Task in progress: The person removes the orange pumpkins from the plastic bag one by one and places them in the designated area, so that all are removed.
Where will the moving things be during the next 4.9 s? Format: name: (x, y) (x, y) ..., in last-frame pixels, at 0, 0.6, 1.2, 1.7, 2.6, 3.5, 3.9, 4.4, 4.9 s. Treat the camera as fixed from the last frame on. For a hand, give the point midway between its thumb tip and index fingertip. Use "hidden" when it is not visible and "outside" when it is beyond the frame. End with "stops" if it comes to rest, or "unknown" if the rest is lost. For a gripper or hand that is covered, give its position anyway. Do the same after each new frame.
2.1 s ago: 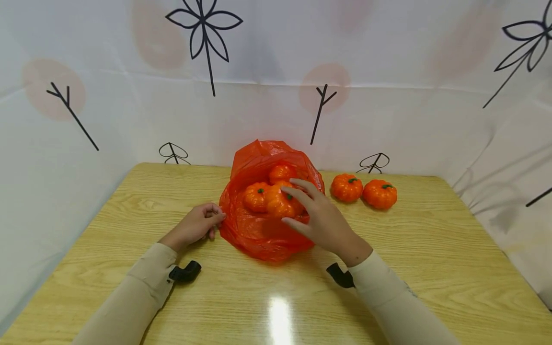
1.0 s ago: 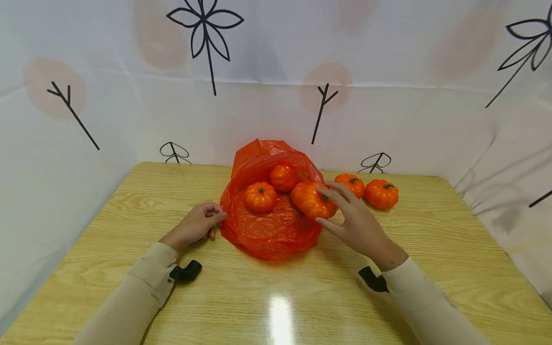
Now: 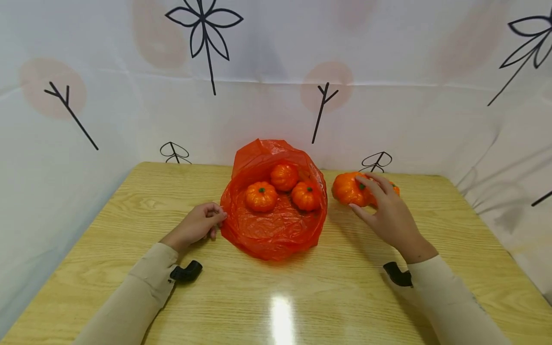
small orange pumpkin: (354, 191) (378, 183) (408, 180) (420, 180) (421, 195) (416, 200) (415, 200) (419, 204) (419, 204)
right hand: (364, 194) (387, 185) (419, 177) (431, 177) (430, 191) (423, 196) (424, 195) (418, 183) (377, 186)

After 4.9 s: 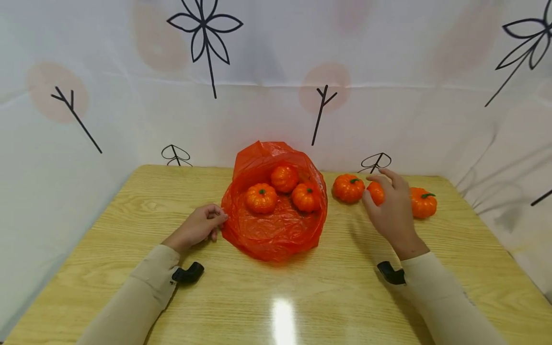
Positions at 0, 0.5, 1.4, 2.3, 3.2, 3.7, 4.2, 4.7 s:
small orange pumpkin: (306, 197) (306, 197) (306, 197) (306, 200) (304, 201) (299, 206) stops
right hand: (376, 186) (356, 190) (311, 199) (309, 199) (311, 203) (308, 208) (306, 210) (306, 214)

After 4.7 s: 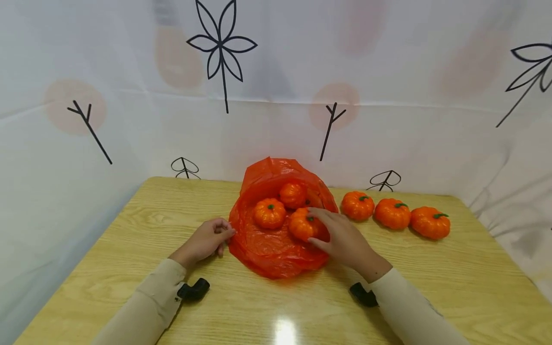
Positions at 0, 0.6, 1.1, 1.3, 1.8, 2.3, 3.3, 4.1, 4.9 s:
small orange pumpkin: (304, 224) (311, 224) (333, 219) (345, 214) (362, 209) (364, 218) (366, 223) stops
right hand: (315, 229) (325, 234) (346, 229) (359, 224) (375, 217) (375, 223) (377, 227) stops

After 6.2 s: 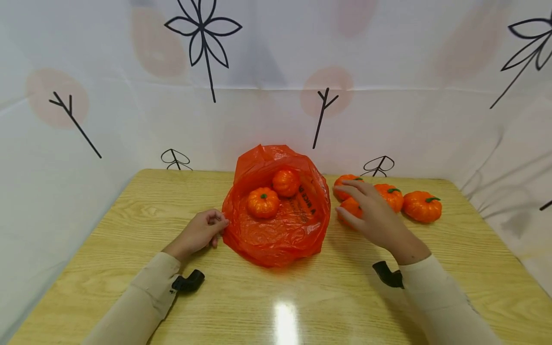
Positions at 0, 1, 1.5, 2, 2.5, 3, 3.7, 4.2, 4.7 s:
right hand: (344, 200) (317, 191) (303, 187) (290, 183) (273, 186) (269, 197) (269, 203) (270, 206) (270, 210)

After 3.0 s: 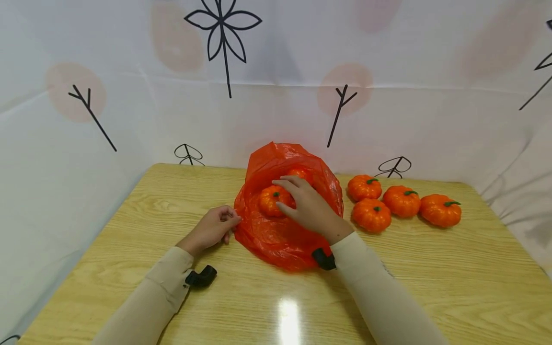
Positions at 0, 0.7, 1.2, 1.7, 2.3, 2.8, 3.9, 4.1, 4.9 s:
small orange pumpkin: (274, 201) (274, 201) (275, 202) (274, 205) (273, 207) (270, 207) (288, 214) (292, 215) (330, 212)
right hand: (282, 195) (282, 201) (282, 204) (283, 209) (282, 212) (281, 212) (299, 221) (303, 222) (342, 219)

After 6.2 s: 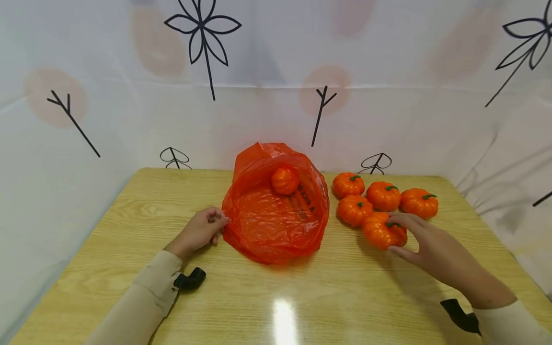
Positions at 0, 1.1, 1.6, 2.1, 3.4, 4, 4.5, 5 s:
small orange pumpkin: (384, 231) (395, 222) (392, 218) (392, 217) hidden (393, 216) stops
right hand: (397, 236) (407, 225) (404, 220) (404, 220) (358, 204) (317, 197) (298, 185) (286, 177)

